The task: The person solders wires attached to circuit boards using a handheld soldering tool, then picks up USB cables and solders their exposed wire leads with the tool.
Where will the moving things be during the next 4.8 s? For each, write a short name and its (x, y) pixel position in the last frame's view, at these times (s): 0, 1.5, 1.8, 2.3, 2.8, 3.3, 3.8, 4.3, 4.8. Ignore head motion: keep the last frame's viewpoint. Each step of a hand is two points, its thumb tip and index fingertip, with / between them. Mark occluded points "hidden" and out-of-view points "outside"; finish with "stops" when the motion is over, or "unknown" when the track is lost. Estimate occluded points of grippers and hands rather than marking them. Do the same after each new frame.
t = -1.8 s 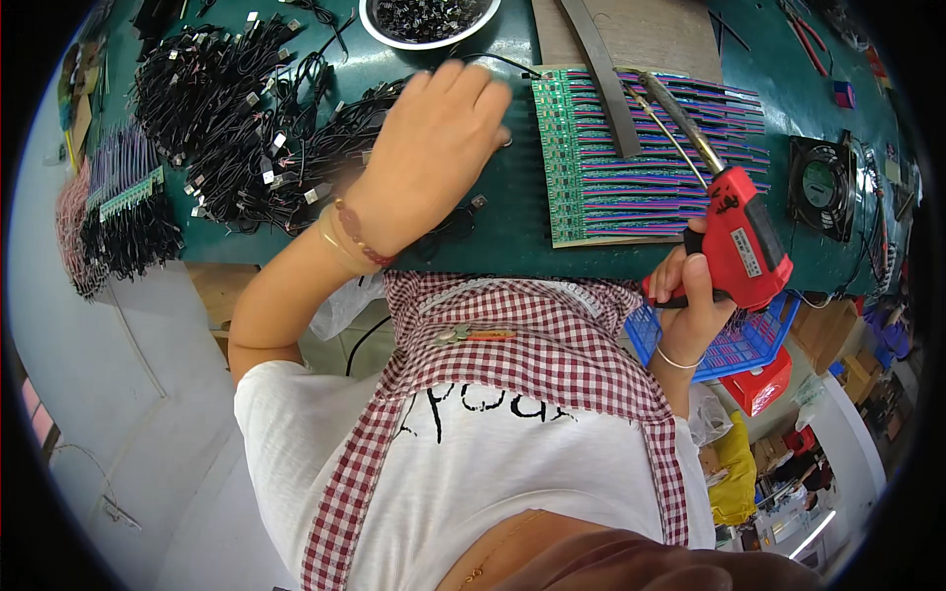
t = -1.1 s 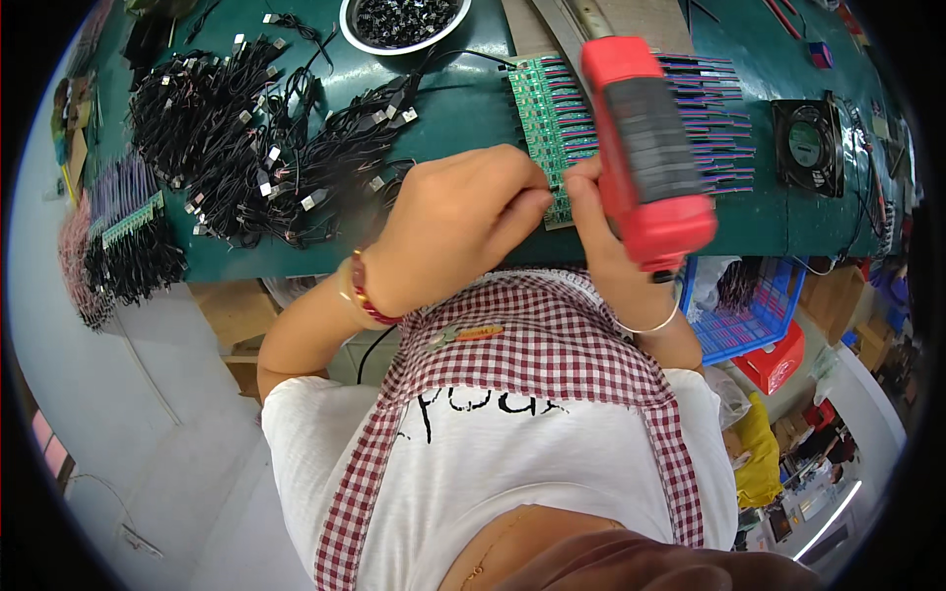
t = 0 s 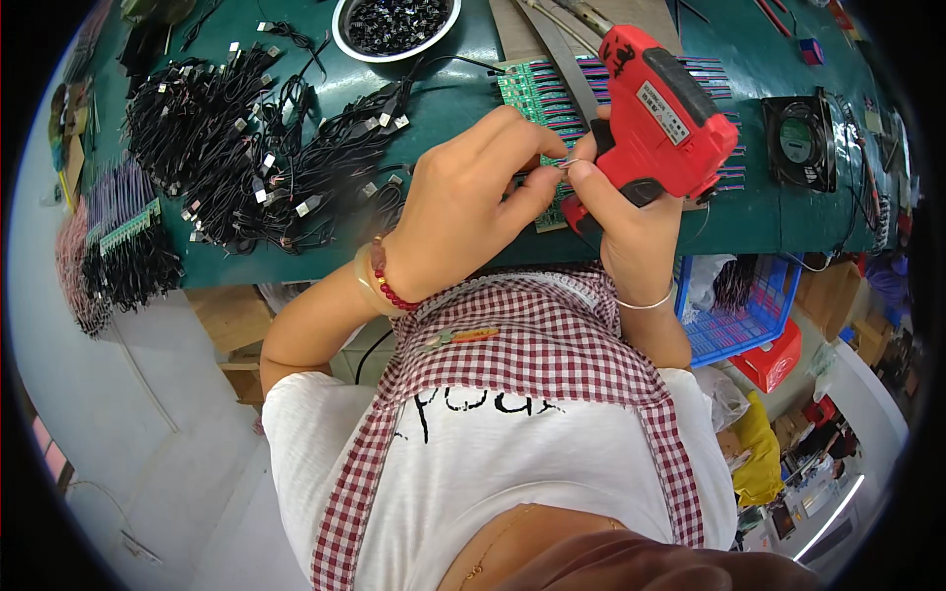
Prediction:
red soldering gun: (658, 118) (679, 203) (691, 200) (684, 200) (693, 205) (684, 206) (689, 208) (679, 206) (698, 207)
black USB cable: (553, 164) (528, 87) stops
left hand: (541, 167)/(541, 160) (519, 85)/(518, 80) (519, 85)/(515, 80) (519, 85)/(518, 78) (518, 85)/(516, 78) (518, 83)/(508, 81) stops
right hand: (579, 164)/(586, 151) (630, 227)/(638, 222) (645, 223)/(653, 196) (641, 223)/(646, 203) (645, 228)/(651, 199) (639, 229)/(642, 212) (640, 230)/(646, 203) (633, 229)/(638, 208) (650, 226)/(652, 197)

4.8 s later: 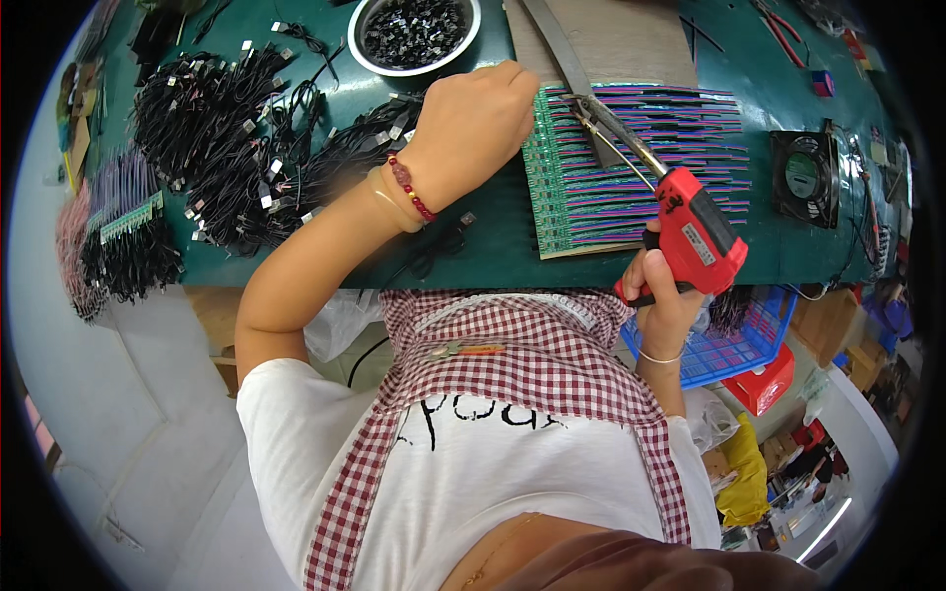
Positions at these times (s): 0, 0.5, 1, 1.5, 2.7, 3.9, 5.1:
red soldering gun: (698, 233) (828, 329) (807, 249) (821, 255) (857, 306) (737, 201) (703, 183)
black USB cable: (439, 250) (439, 250) (439, 250) (448, 205) (457, 201) (442, 188) (482, 138)
left hand: (524, 100)/(517, 98) (509, 119)/(511, 112) (431, 177)/(429, 157) (427, 207)/(418, 195) (444, 187)/(456, 169) (439, 171)/(445, 162) (467, 130)/(475, 126)
right hand: (649, 251)/(653, 222) (806, 311)/(810, 290) (803, 268)/(820, 248) (810, 271)/(824, 253) (841, 312)/(837, 282) (671, 236)/(684, 185) (633, 227)/(647, 171)

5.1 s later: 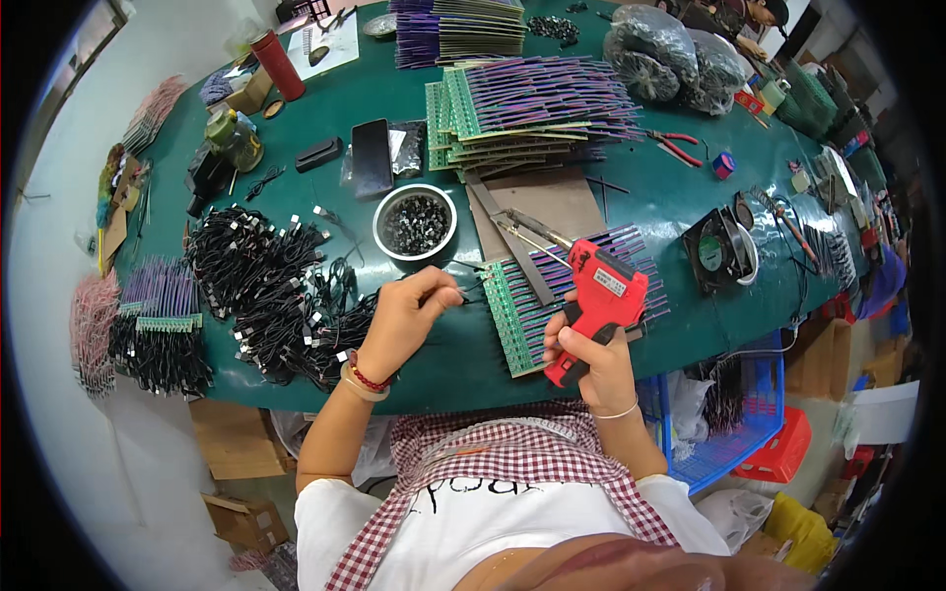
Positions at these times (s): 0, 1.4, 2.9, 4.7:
red soldering gun: (608, 288) (554, 267) (620, 315) (615, 347)
black USB cable: (460, 294) (493, 317) (490, 276) hidden
left hand: (451, 293)/(456, 291) (489, 316)/(484, 325) (483, 279)/(480, 275) unknown
right hand: (565, 332)/(571, 296) (509, 313)/(514, 301) (589, 345)/(591, 321) (583, 373)/(591, 353)

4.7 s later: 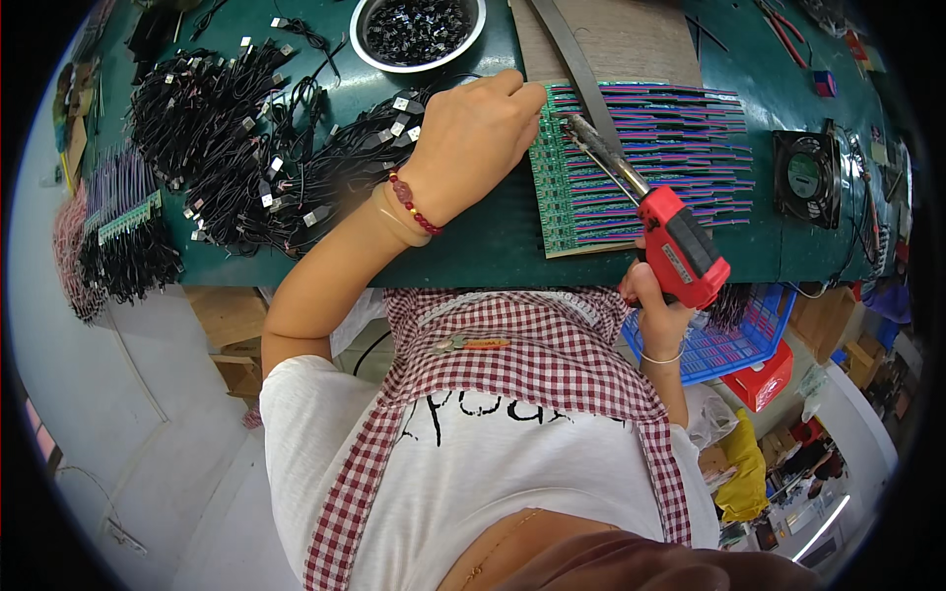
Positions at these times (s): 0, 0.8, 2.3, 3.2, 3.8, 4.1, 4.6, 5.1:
red soldering gun: (680, 248) (683, 253) (703, 266) (728, 265) (740, 257) (739, 245) (719, 224) (739, 224)
black USB cable: hidden (545, 114) (525, 111) (472, 171) (474, 176) (481, 178) (465, 150) (499, 165)
right hand: (635, 266)/(648, 243) (639, 268)/(647, 243) (654, 273)/(662, 242) (678, 272)/(683, 236) (689, 267)/(690, 226) (683, 260)/(683, 218) (663, 244)/(659, 204) (681, 244)/(678, 203)

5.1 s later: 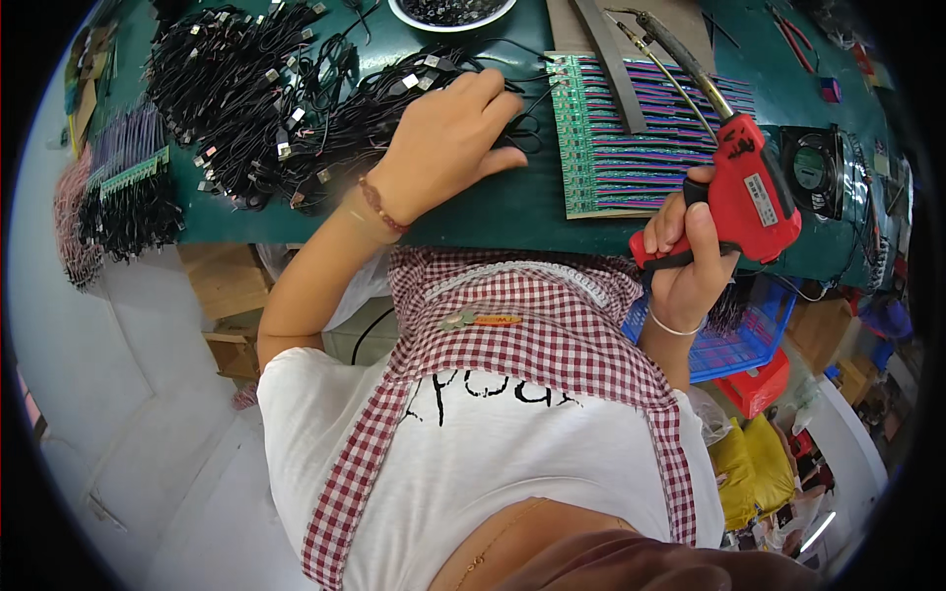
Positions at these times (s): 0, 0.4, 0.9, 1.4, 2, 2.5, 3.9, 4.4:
red soldering gun: (752, 191) (760, 199) (688, 127) (716, 128) (687, 159) (690, 168) (692, 230) (691, 234)
black USB cable: (522, 130) (510, 93) hidden hidden hidden hidden hidden hidden
black USB cable: hidden hidden (561, 138) (576, 159) (589, 185) (590, 192) (561, 94) (563, 95)
left hand: (516, 136)/(519, 108) (461, 95)/(491, 63) (554, 139)/(543, 131) (575, 166)/(566, 160) (581, 182)/(571, 197) (589, 189)/(578, 209) (557, 96)/(553, 89) (558, 99)/(554, 89)
right hand: (699, 207)/(695, 170) (709, 212)/(709, 177) (622, 160)/(644, 116) (628, 155)/(644, 122) (609, 183)/(613, 172) (610, 193)/(612, 180) (648, 243)/(657, 217) (644, 245)/(654, 223)

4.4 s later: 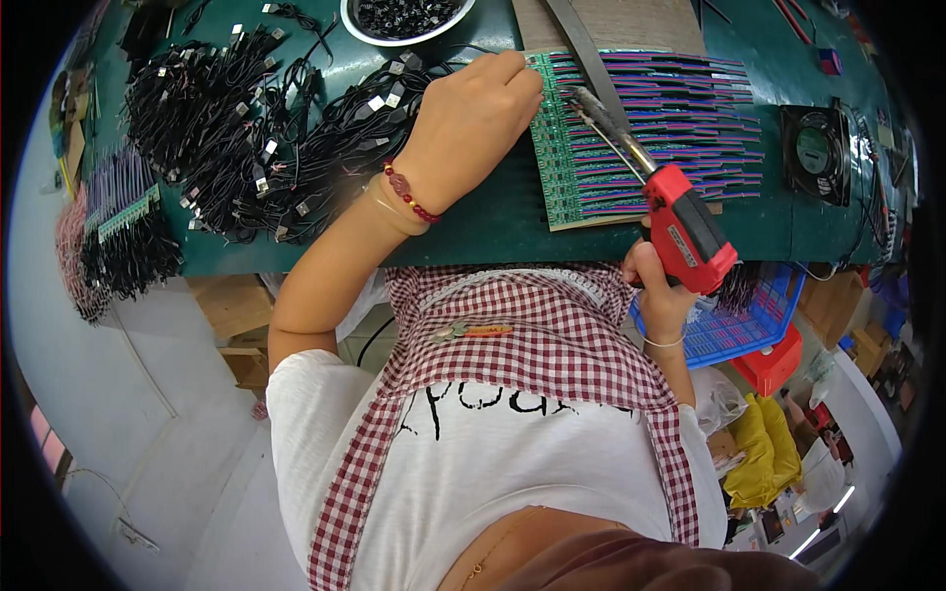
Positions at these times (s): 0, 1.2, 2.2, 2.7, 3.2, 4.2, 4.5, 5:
red soldering gun: (687, 230) (688, 240) (711, 238) (746, 226) (751, 231) (713, 208) (664, 189) (709, 171)
black USB cable: (541, 92) hidden (536, 100) (443, 121) stops
black USB cable: hidden hidden hidden hidden hidden (502, 160) (559, 213) (552, 215)
right hand: (638, 246)/(648, 221) (639, 253)/(646, 232) (661, 248)/(668, 215) (695, 234)/(699, 199) (704, 238)/(708, 204) (635, 227)/(657, 184) (569, 225)/(586, 189) (616, 210)/(642, 152)

